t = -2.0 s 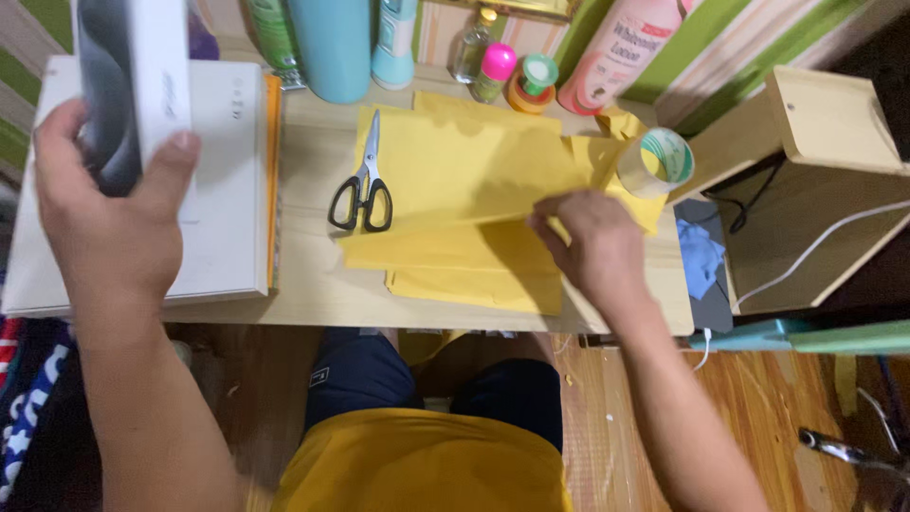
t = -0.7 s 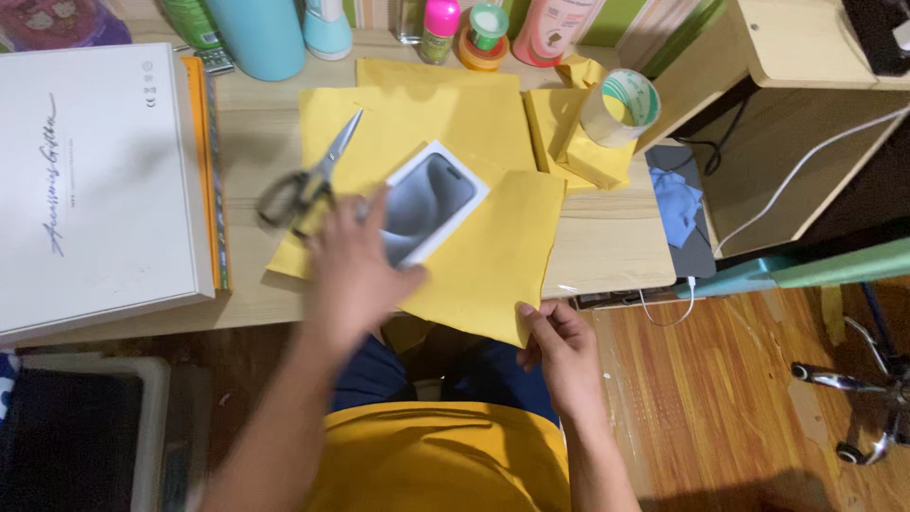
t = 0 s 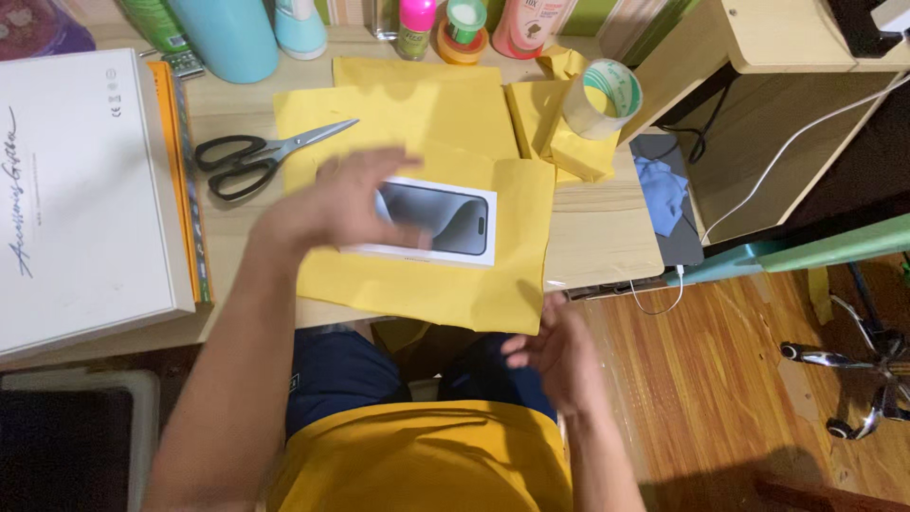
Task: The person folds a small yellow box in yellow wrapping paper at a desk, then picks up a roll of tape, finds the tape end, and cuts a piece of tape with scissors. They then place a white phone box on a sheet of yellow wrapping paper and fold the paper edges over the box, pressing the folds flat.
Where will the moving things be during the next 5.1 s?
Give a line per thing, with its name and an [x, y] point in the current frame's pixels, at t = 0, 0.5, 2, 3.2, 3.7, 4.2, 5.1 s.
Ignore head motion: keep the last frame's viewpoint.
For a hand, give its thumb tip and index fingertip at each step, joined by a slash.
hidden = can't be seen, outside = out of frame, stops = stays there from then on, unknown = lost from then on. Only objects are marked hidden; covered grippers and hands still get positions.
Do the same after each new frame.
white phone box: [422, 222] [423, 213] [423, 213] [409, 144] [406, 191] [413, 206] [434, 188]
yellow wrapping paper sheet: [424, 242] [428, 240] [421, 203] [440, 219] [412, 214] [413, 208] [423, 198]
left hand: [409, 242]/[417, 158] [412, 164]/[424, 144] [339, 259]/[311, 216] [416, 246]/[366, 87] [450, 243]/[387, 168] [410, 289]/[379, 203] [456, 267]/[396, 174]
right hand: [558, 298]/[525, 303] [482, 320]/[460, 334] [494, 231]/[543, 174] [493, 159]/[483, 159] [447, 116]/[444, 92] [526, 212]/[550, 194] [534, 238]/[535, 243]

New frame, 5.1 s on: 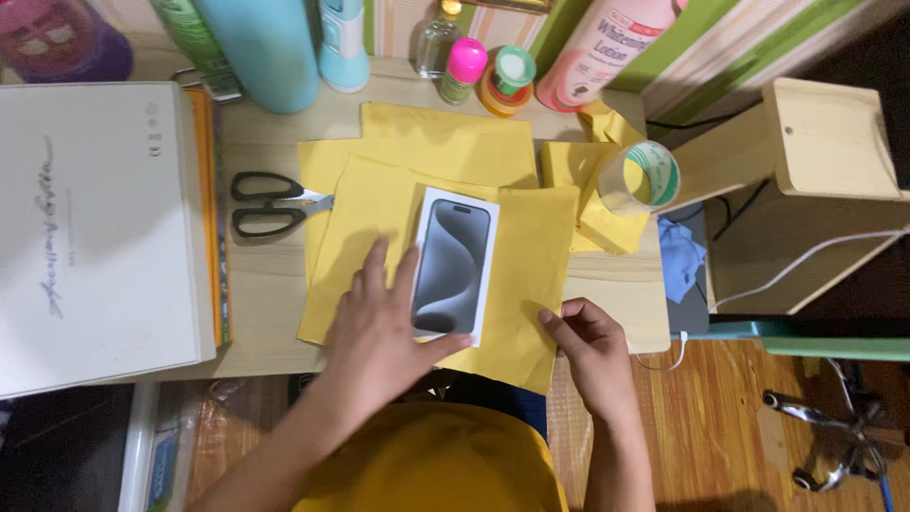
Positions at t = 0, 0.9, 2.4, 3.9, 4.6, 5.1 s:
yellow wrapping paper sheet: [438, 270] [421, 270] [418, 272] [422, 271] [420, 264] [453, 276]
left hand: [463, 345]/[413, 243] [471, 303]/[459, 251] [425, 281]/[426, 237] [392, 270]/[381, 238] [366, 250]/[343, 231] [458, 269]/[454, 205]
right hand: [545, 314]/[545, 318] [500, 311]/[506, 311] [437, 272]/[478, 222] [436, 271]/[457, 215] [442, 268]/[450, 232] [463, 280]/[463, 236]

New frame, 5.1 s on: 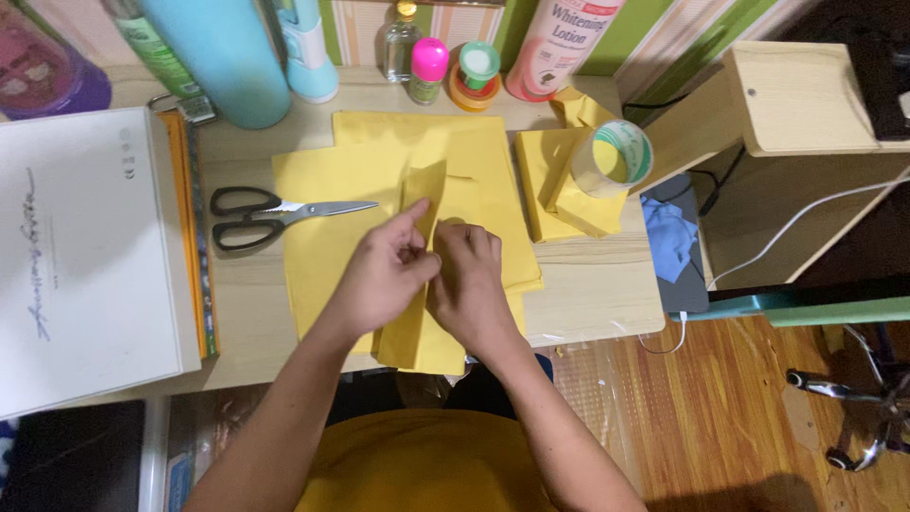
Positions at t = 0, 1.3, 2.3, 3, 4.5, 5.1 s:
left hand: [434, 263]/[425, 201] [412, 267]/[376, 183] [414, 254]/[401, 200] [445, 276]/[423, 218] [475, 318]/[439, 226] [391, 238]/[376, 183]
right hand: [441, 274]/[435, 230] [495, 264]/[496, 215] [452, 275]/[467, 217] [439, 268]/[458, 211] [436, 255]/[476, 205] [464, 288]/[477, 233]

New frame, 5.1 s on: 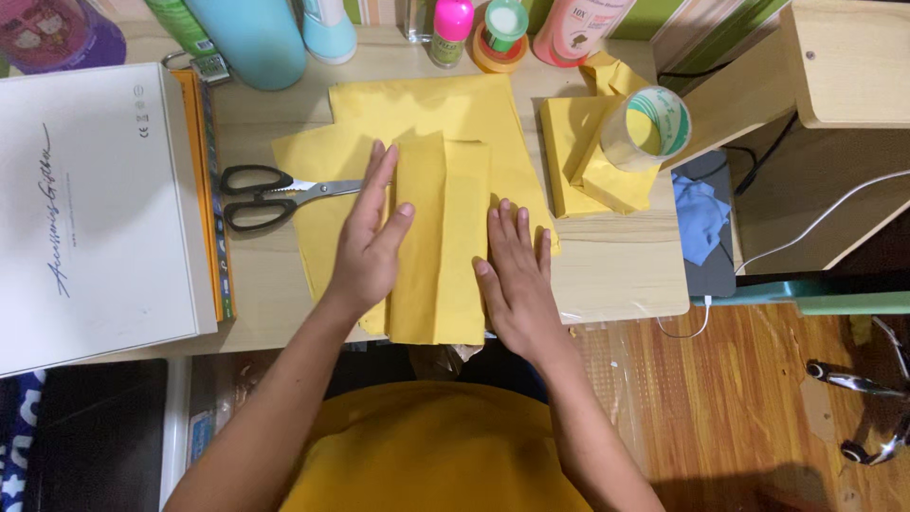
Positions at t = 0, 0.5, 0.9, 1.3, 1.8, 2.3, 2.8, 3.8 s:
left hand: [407, 209]/[393, 151] [398, 162]/[398, 138] [397, 165]/[384, 133] [423, 186]/[406, 144] [436, 209]/[424, 143] [437, 216]/[443, 146] [440, 215]/[445, 154] [432, 225]/[455, 191]
right hand: [481, 263]/[497, 207] [488, 246]/[501, 197] [476, 247]/[495, 193] [457, 250]/[483, 187] [463, 255]/[472, 192] [444, 260]/[488, 184] [445, 258]/[472, 189] [469, 255]/[488, 196]

